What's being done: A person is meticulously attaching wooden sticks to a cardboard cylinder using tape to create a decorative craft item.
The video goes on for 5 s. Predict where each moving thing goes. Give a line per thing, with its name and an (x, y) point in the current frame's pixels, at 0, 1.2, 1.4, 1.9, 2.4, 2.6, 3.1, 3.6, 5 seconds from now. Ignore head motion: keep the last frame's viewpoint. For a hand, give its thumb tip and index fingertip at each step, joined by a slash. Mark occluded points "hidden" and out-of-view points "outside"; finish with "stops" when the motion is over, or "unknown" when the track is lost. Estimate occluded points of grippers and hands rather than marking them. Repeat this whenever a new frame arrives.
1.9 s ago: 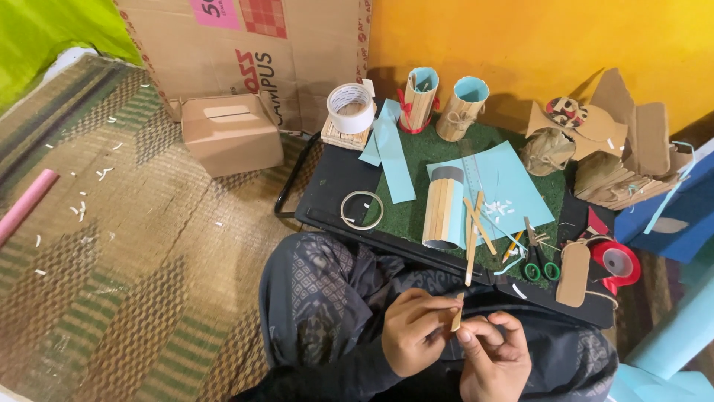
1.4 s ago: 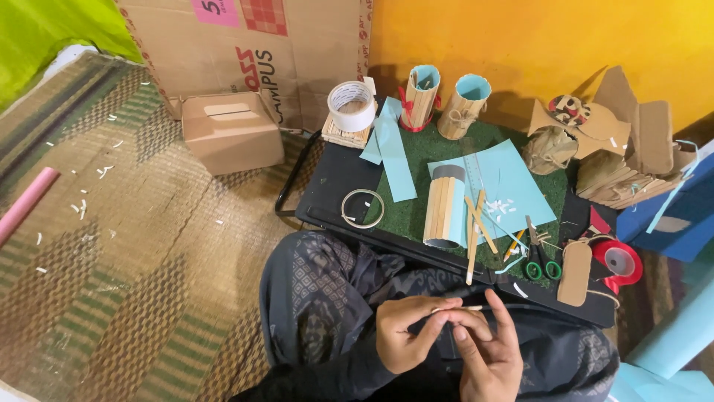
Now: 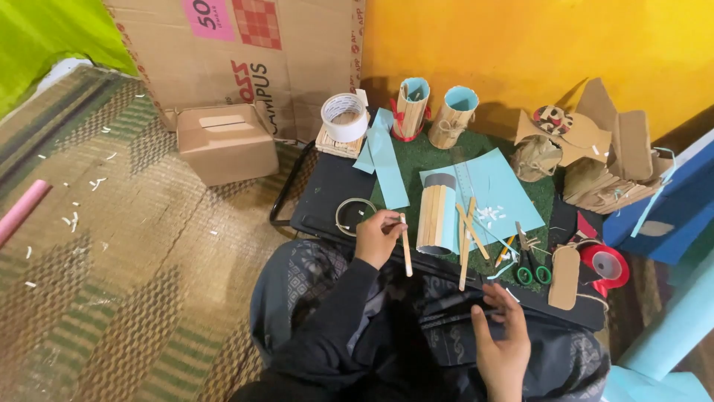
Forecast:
wooden craft stick: (464, 264) (409, 245) stops
wooden craft stick: (467, 229) (467, 229) (467, 229) (467, 229) (458, 219) (465, 218) (481, 224) (460, 228) (468, 259)
left hand: (402, 229)/(398, 219) (392, 228)/(395, 218) (393, 227)/(393, 219) (395, 227)/(393, 220) (393, 225)/(393, 218) (393, 225)/(394, 218) (392, 226)/(392, 220) (389, 230)/(392, 221) (348, 241)/(353, 232)
right hand: (474, 313)/(492, 288) (415, 282)/(416, 276) (409, 272)/(410, 267) (476, 248)/(483, 242) (461, 241)/(474, 235) (469, 240)/(477, 234) (492, 246)/(496, 234) (476, 261)/(482, 259) (474, 288)/(480, 284)

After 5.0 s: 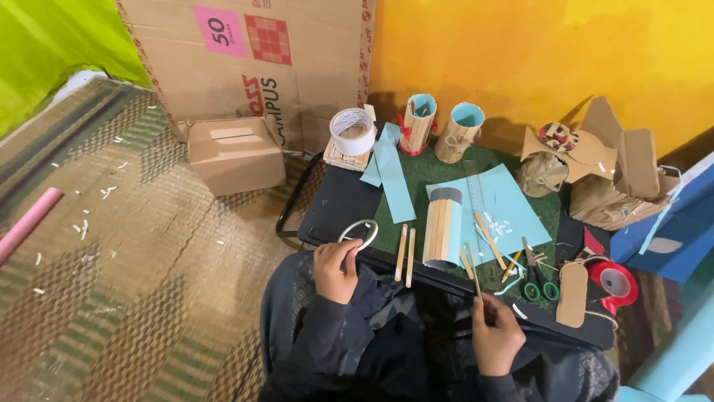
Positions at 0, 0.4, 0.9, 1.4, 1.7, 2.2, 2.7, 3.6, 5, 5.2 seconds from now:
wooden craft stick: (473, 271) (471, 266) (470, 270) (470, 270) (470, 270) (470, 270) (470, 270) (429, 308) (417, 331) (417, 329)
thin white tape roll: (358, 236) (365, 243) (415, 275) (413, 284) (417, 287) (418, 297) (396, 296) (414, 297) (416, 316) (415, 316)
left hand: (354, 252)/(359, 243) (362, 263)/(359, 248) (410, 300)/(406, 282) (425, 317)/(426, 307) (426, 319)/(428, 307) (422, 323)/(423, 306) (394, 307)/(389, 316) (437, 323)/(413, 296) (436, 328)/(409, 326) (435, 326)/(405, 329)
right hand: (479, 301)/(485, 296) (474, 299)/(477, 297) (451, 318)/(460, 309) (431, 319)/(438, 308) (433, 322)/(441, 318) (429, 324)/(433, 316) (460, 327)/(460, 326) (452, 331)/(481, 314) (435, 355)/(443, 322) (431, 356)/(440, 317)

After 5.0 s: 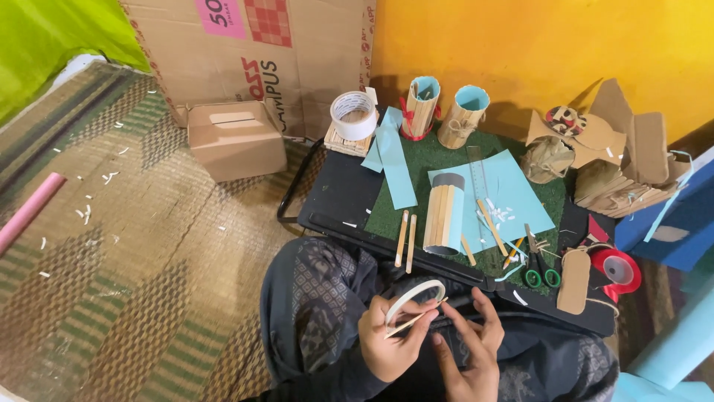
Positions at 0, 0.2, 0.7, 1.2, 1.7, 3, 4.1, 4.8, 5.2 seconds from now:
wooden craft stick: (416, 318) (416, 316) (414, 314) (411, 325) (409, 305) (484, 256) (466, 259) stops
thin white tape roll: (415, 304) (413, 303) (408, 301) (412, 308) (406, 292) (389, 271) (421, 282) stops
left hand: (435, 316)/(407, 314) (434, 314)/(403, 316) (430, 310)/(402, 312) (437, 318)/(402, 320) (424, 308)/(392, 298) (399, 292)/(402, 287) (432, 320)/(442, 299) (430, 322)/(442, 303) (426, 318)/(433, 305)
right hand: (434, 342)/(442, 310) (429, 343)/(440, 304) (429, 340)/(440, 303) (439, 339)/(447, 307) (451, 328)/(467, 291) (482, 293)/(497, 291) (443, 316)/(477, 295) (443, 317)/(467, 290) (438, 318)/(461, 294)

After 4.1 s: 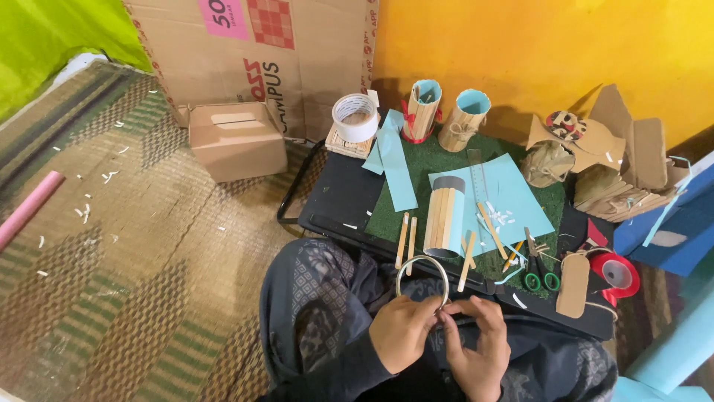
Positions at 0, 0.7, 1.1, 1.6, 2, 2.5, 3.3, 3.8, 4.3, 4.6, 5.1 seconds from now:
wooden craft stick: (466, 261) (466, 261) (466, 261) (466, 261) (466, 261) (476, 259) (434, 293) (453, 307) (441, 301) (440, 297) (445, 307)
thin white tape roll: (422, 284) (422, 286) (417, 286) (413, 299) (330, 225) (359, 220) stops
left hand: (431, 322)/(441, 301) (429, 323)/(442, 304) (426, 320)/(433, 306) (423, 320)/(420, 322) (346, 251)/(352, 240) (377, 232)/(376, 225) (435, 293)/(432, 287) (445, 313)/(452, 306) (444, 308)/(449, 303) (437, 301)/(436, 301) (441, 311)/(447, 306)
right hand: (443, 318)/(477, 297) (442, 319)/(467, 293) (438, 320)/(460, 296) (436, 329)/(439, 312) (493, 306)/(542, 296) (471, 294)/(518, 277) (466, 319)/(495, 293) (466, 322)/(485, 304) (463, 328)/(487, 296) (466, 332)/(486, 299) (467, 327)/(477, 301)

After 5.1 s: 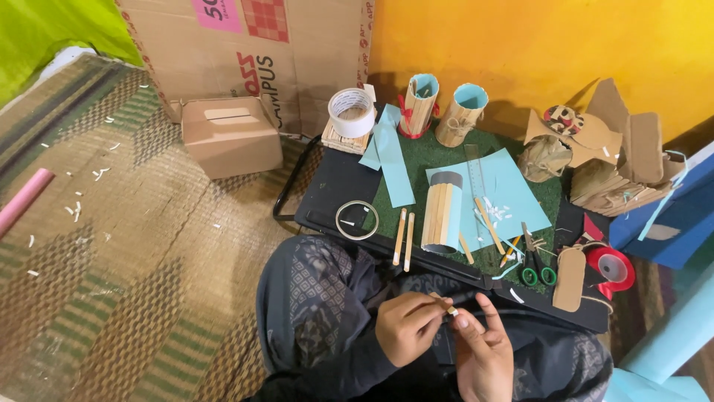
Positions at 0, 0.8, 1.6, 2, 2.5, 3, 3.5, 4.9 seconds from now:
wooden craft stick: (444, 305) (449, 309) (449, 314) (444, 312) (433, 308) (431, 304) (421, 300) (429, 291)
left hand: (440, 310)/(447, 304) (441, 313)/(446, 307) (444, 328)/(452, 310) (441, 310)/(442, 305) (416, 284)/(421, 288) (428, 292)/(432, 297) (416, 284)/(423, 292) (431, 306)/(428, 305)
right hand: (465, 324)/(475, 298) (463, 322)/(470, 300) (460, 327)/(472, 296) (455, 330)/(471, 295) (465, 334)/(486, 289) (440, 332)/(465, 298) (437, 332)/(448, 306) (436, 327)/(440, 325)

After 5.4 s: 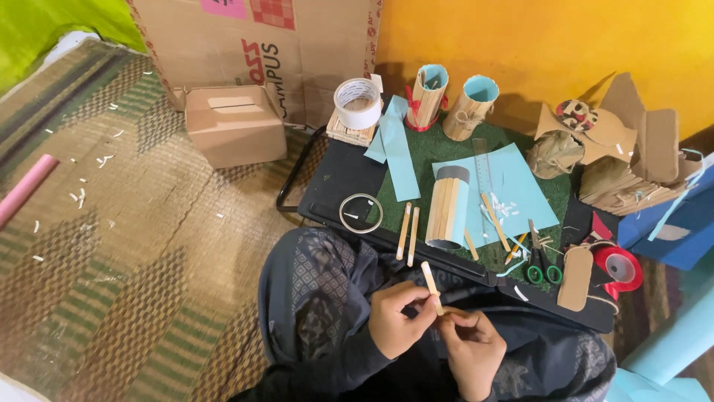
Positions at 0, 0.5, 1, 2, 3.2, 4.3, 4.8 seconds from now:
wooden craft stick: (433, 289) (419, 277) (412, 278) (420, 290) (407, 274) (397, 272) (401, 264)
left hand: (434, 301)/(431, 301) (421, 288)/(421, 286) (415, 284)/(418, 282) (417, 293)/(411, 254) (423, 290)/(419, 290) (413, 283)/(409, 282) (406, 278)/(413, 277)
right hand: (445, 322)/(451, 327) (437, 317)/(441, 305) (486, 274)/(486, 268) (455, 302)/(459, 293) (428, 302)/(429, 297) (441, 298)/(437, 290) (496, 234)/(491, 224)

